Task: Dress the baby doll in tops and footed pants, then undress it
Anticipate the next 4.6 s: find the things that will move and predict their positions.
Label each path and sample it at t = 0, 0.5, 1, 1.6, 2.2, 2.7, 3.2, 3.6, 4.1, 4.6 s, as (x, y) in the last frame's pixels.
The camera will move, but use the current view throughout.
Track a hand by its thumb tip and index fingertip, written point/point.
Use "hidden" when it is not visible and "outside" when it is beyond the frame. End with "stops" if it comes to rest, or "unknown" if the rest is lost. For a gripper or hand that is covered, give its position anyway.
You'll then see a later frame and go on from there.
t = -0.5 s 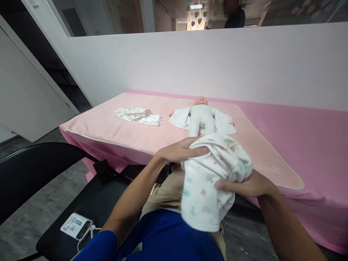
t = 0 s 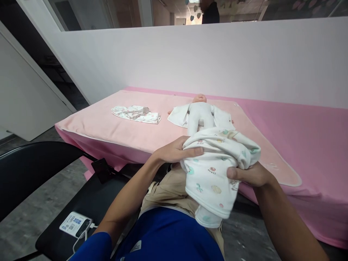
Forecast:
white patterned baby pants: (216, 170) (209, 164) (217, 116) (201, 136) (198, 150) (201, 142) (200, 141) (204, 135) stops
left hand: (205, 155)/(212, 152) (199, 162)/(206, 160) (211, 109)/(213, 105) (193, 131)/(195, 135) (188, 145)/(187, 147) (192, 135)/(192, 133) (192, 139)/(191, 133) (187, 128)/(187, 127) (210, 118)/(208, 119) (208, 121)/(211, 118)
right hand: (224, 172)/(206, 153) (222, 175)/(215, 181) (219, 116)/(213, 106) (204, 130)/(199, 128) (199, 143)/(197, 138) (202, 136)/(199, 131) (200, 139)/(196, 130) (208, 127)/(210, 127) (212, 118)/(212, 124) (212, 123)/(211, 128)

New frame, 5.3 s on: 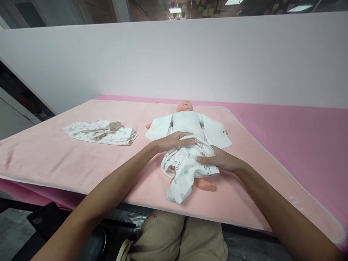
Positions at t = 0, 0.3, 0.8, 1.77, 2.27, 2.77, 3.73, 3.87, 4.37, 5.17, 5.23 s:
white patterned baby pants: (188, 162) (191, 161) (190, 162) (192, 165) (195, 168) (201, 179) (197, 176) (196, 175) (188, 163) (188, 158) (189, 157)
left hand: (199, 146)/(199, 146) (197, 149)/(201, 144) (196, 151)/(200, 147) (189, 165)/(190, 165) (203, 182)/(204, 166) unknown
right hand: (197, 157)/(187, 151) (201, 151)/(190, 148) (202, 156)/(190, 153) (204, 170)/(196, 168) (201, 179)/(193, 158) (198, 188)/(205, 178) (207, 178)/(205, 173) (203, 179)/(203, 169) (208, 164)/(212, 159) (199, 143)/(210, 147) (200, 140)/(208, 146)

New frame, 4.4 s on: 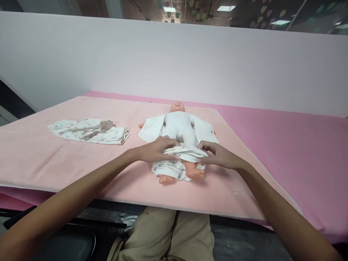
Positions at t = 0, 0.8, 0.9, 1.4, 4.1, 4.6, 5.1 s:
white patterned baby pants: (178, 161) (179, 155) (180, 154) (181, 151) (174, 142) (174, 141) (175, 138)
baby doll: (178, 127) (178, 127) (178, 127) (178, 127) (178, 127) (177, 120) (176, 118)
left hand: (180, 157)/(180, 151) (171, 145)/(166, 148) (169, 142)/(166, 146) (164, 131)/(158, 137) (176, 111)/(173, 112) (170, 110)/(167, 118) (167, 104)/(166, 112)
right hand: (196, 161)/(201, 157) (189, 142)/(199, 146) (190, 139)/(197, 145) (197, 130)/(202, 138) (182, 113)/(185, 116) unknown

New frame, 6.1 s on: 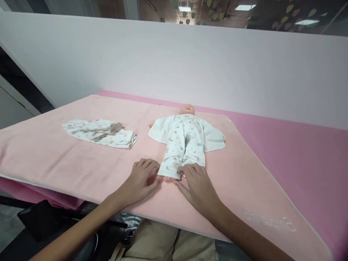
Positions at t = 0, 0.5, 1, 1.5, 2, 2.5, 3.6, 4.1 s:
white patterned baby pants: (184, 147) (182, 158) (189, 154) (190, 160) (185, 161) (185, 157) (190, 154) (188, 155)
left hand: (159, 178)/(160, 174) (154, 193)/(154, 188) (192, 186)/(186, 180) (187, 189)/(187, 185) (171, 157)/(171, 153) unknown
right hand: (177, 181)/(179, 178) (188, 194)/(190, 192) (202, 191)/(204, 187) (212, 194)/(212, 191) (218, 164)/(217, 169) (194, 148)/(192, 147) (197, 146)/(196, 140) (195, 148)/(196, 138)

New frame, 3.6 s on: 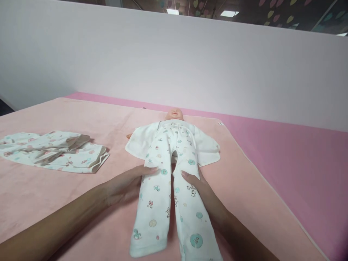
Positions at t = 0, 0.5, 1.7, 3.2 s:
white patterned baby pants: (174, 181) (171, 183) (171, 180) (167, 183)
left hand: (160, 167)/(170, 164) (162, 174)/(169, 166) (158, 175)/(162, 167) (158, 175)/(166, 168)
right hand: (183, 170)/(183, 155) (180, 171)/(184, 154) (180, 168)/(184, 153) (167, 180)/(163, 182)

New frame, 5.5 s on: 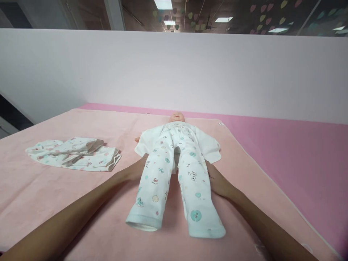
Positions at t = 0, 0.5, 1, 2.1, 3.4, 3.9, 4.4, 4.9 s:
white patterned baby pants: (177, 173) (176, 176) (178, 173) (176, 185) stops
white patterned baby top: (207, 146) (207, 146) (207, 146) (206, 146) (174, 140) (177, 142) (178, 143) (173, 140)
right hand: (193, 169)/(188, 162) (200, 153)/(193, 165) (195, 139)/(185, 141) (212, 150)/(217, 155) (191, 157)/(193, 151) (201, 170)/(208, 175) (192, 127)/(199, 134) (180, 121)/(181, 125)

